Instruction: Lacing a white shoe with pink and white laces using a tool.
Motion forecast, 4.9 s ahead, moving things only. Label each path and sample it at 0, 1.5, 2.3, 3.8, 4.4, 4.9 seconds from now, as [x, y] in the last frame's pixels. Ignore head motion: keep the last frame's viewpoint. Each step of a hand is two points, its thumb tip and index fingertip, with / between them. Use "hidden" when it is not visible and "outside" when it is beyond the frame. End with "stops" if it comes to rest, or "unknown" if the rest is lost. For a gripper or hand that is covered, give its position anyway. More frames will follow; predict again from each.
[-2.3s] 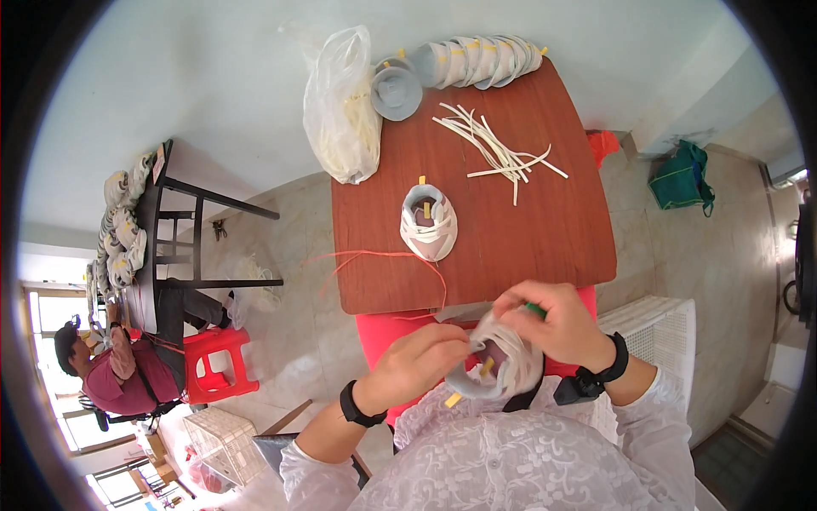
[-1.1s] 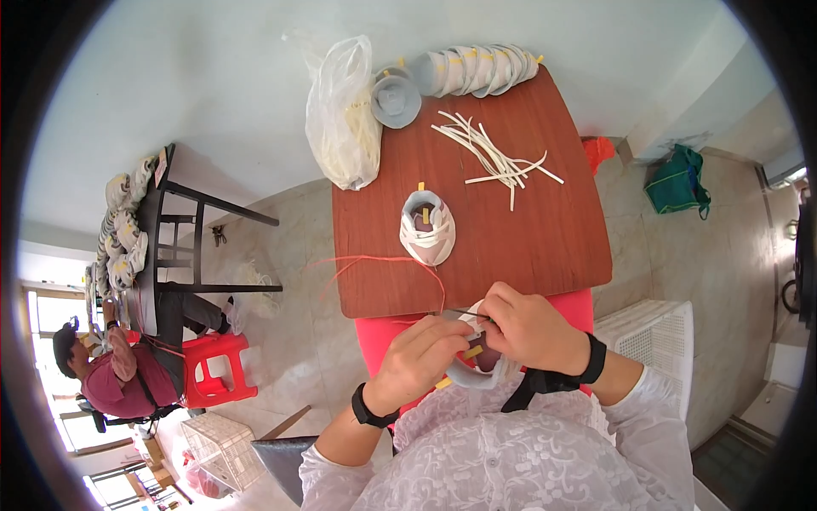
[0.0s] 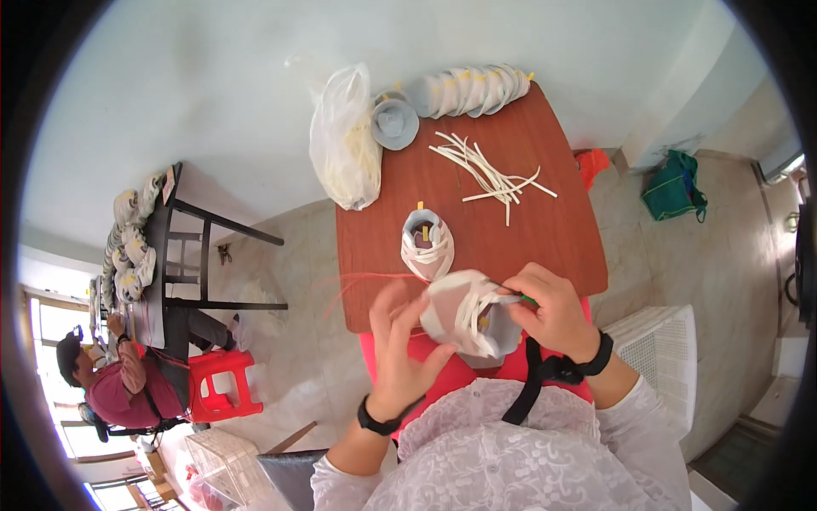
white and pink shoe upper: [470, 317] [460, 307] [457, 312] [447, 319] [449, 329] [444, 325]
green-handled lacing tool: [516, 298] [492, 324] [494, 329] [501, 309] [512, 359] [504, 363]
left hand: [456, 343]/[432, 308] [464, 342]/[449, 327] [454, 341]/[430, 331] [422, 318]/[434, 297] [424, 352]/[415, 334] [465, 356]/[440, 317]
right hand: [514, 304]/[508, 290] [481, 341]/[488, 340] [485, 339]/[486, 325] [484, 314]/[492, 295] [508, 342]/[500, 342] [488, 345]/[493, 337]

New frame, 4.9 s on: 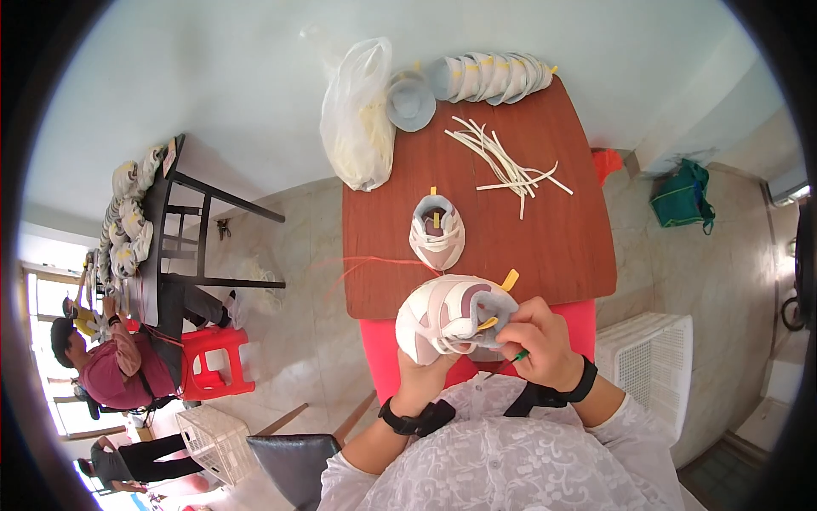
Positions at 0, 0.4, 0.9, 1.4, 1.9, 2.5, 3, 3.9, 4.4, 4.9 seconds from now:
green-handled lacing tool: [512, 362] [498, 360] [500, 357] [488, 339] [496, 316] [501, 301] [478, 332] [481, 342] [501, 327] [519, 299]
left hand: [470, 351]/[446, 309] [466, 346]/[441, 313] [470, 344]/[454, 317] [467, 336]/[468, 317] [472, 338]/[473, 321] [470, 337]/[470, 322] [467, 337]/[467, 325] [462, 337]/[458, 322] [463, 338]/[461, 327] [452, 342]/[454, 325]
right hand: [496, 342]/[503, 335] [495, 344]/[486, 339] [497, 342]/[493, 336] [477, 334]/[482, 322] [485, 321]/[487, 310] [491, 317]/[496, 307] [476, 336]/[484, 328] [481, 343]/[482, 336] [486, 333]/[495, 321] [500, 303]/[507, 295]

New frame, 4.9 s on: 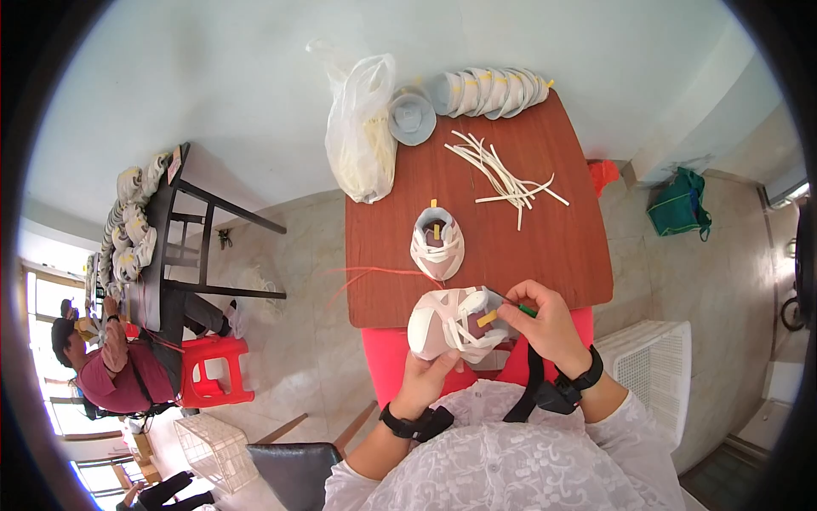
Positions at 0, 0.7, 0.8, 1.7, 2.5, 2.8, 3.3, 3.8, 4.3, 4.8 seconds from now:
white and pink shoe upper: [460, 324] [456, 318] [456, 315] [439, 323] [439, 335] [444, 342] [450, 338] [448, 334] [446, 347] [455, 336]
green-handled lacing tool: [518, 307] [515, 332] [510, 344] [514, 344] [484, 358] [490, 352] [502, 340] [499, 325] [504, 340] [494, 352]
left hand: [453, 348]/[456, 332] [436, 333]/[440, 309] [439, 333]/[440, 306] [453, 359]/[443, 310] [462, 370]/[448, 319] [472, 372]/[462, 321] [471, 366]/[461, 320] [458, 362]/[454, 317] [425, 351]/[445, 318] [441, 334]/[450, 314]
right hand: [500, 310]/[507, 303] [510, 326]/[510, 320] [508, 330]/[502, 322] [483, 350]/[485, 333] [484, 367]/[474, 345] [486, 365]/[476, 350] [486, 360]/[474, 341] [484, 333]/[488, 322] [493, 360]/[472, 318] [489, 354]/[489, 333]

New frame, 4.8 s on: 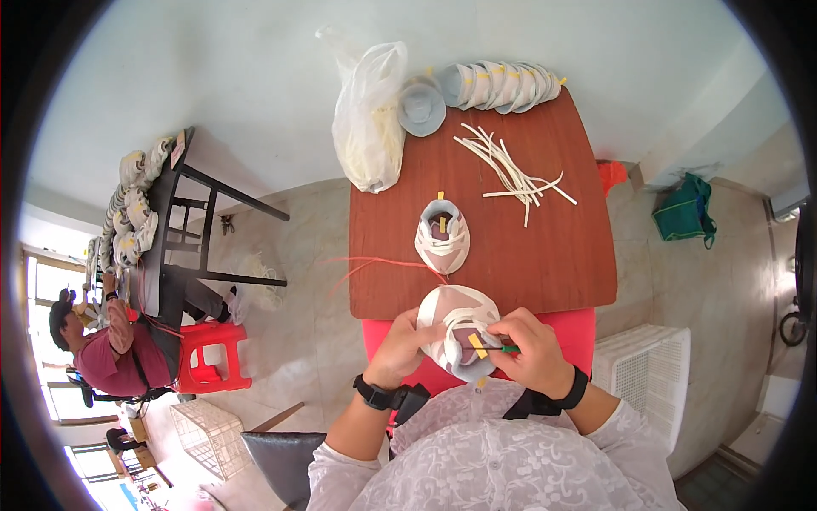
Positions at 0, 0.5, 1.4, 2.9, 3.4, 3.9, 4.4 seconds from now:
white and pink shoe upper: [458, 331] [475, 322] [477, 325] [476, 328] [467, 313] [461, 319] [460, 322]
green-handled lacing tool: [497, 349] [501, 339] [516, 324] [509, 317] [504, 304] [499, 317] [505, 326]
left hand: [444, 328]/[453, 309] [476, 353]/[466, 303] [478, 357]/[460, 299] [468, 356]/[463, 310] [478, 349]/[412, 300] [458, 344]/[428, 286] [457, 347]/[429, 287]
right hand: [491, 351]/[493, 329] [488, 346]/[505, 329] [506, 330]/[511, 320] [503, 334]/[507, 323] [496, 314]/[503, 307] [495, 330]/[500, 318] [499, 341]/[500, 330]

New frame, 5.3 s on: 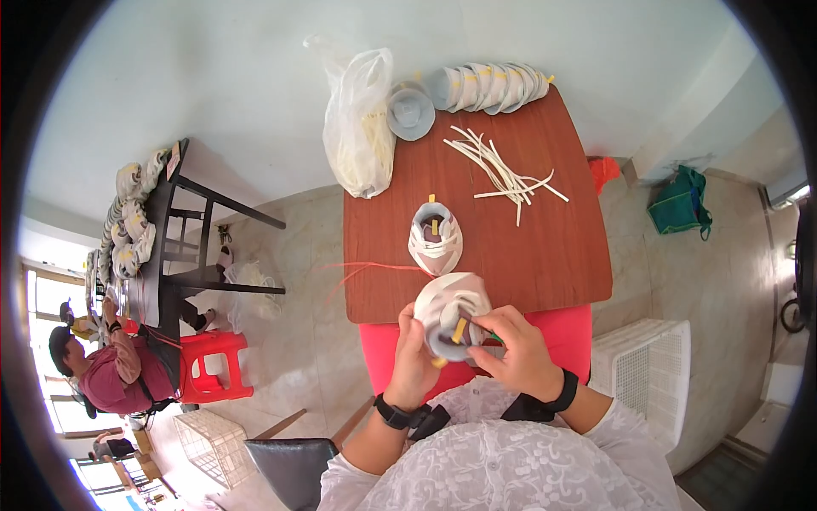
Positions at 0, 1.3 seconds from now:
white and pink shoe upper: [452, 314] [459, 330]
green-handled lacing tool: [490, 336] [511, 318]
left hand: [410, 319]/[423, 297] [437, 323]/[450, 306]
right hand: [476, 349]/[482, 323] [500, 323]/[500, 309]

